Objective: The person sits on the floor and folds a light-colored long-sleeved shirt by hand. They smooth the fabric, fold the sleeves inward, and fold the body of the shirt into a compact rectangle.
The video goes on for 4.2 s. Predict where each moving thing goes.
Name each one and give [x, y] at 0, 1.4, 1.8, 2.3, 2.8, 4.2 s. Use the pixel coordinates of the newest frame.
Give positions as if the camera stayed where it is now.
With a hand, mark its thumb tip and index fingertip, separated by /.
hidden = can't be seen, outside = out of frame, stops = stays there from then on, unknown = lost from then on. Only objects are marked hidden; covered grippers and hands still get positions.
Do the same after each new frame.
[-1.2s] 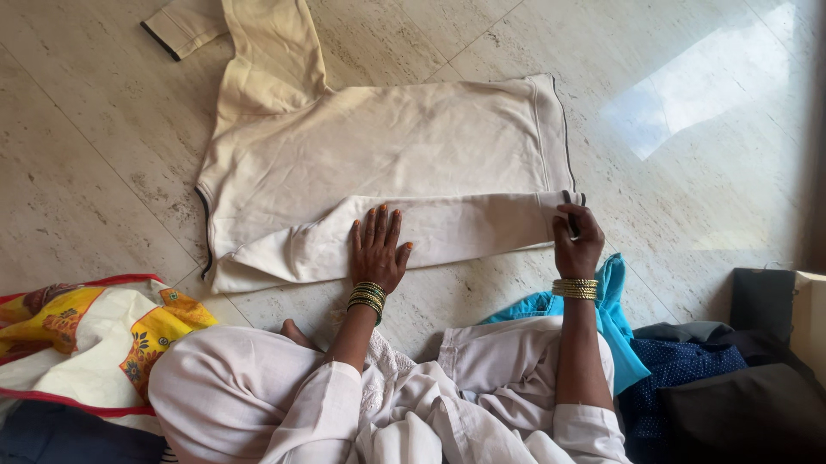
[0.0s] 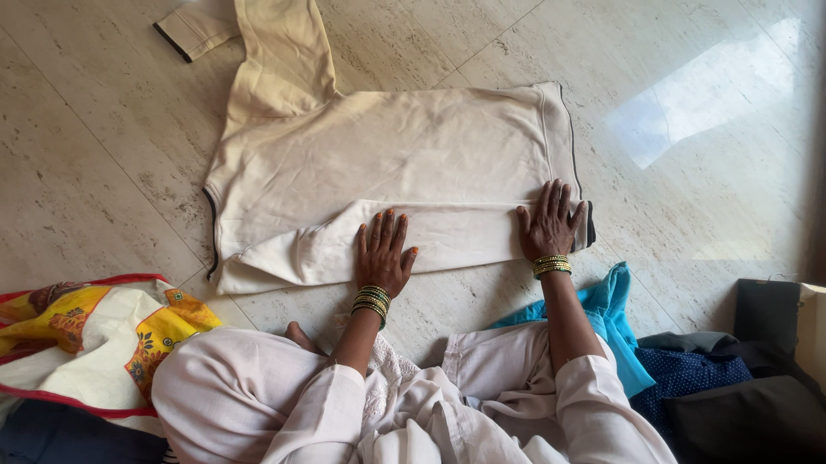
cream long-sleeved shirt: [394, 178] [419, 179] [392, 183] [406, 177] stops
left hand: [415, 249]/[403, 214] [386, 239]/[350, 217] [406, 256]/[390, 224] [396, 254]/[385, 225] [419, 280]/[424, 252] [425, 241]/[405, 212]
right hand: [522, 207]/[552, 182] [488, 226]/[515, 195] [430, 252]/[441, 215] [490, 234]/[509, 206] [488, 255]/[479, 248] [430, 246]/[445, 210]

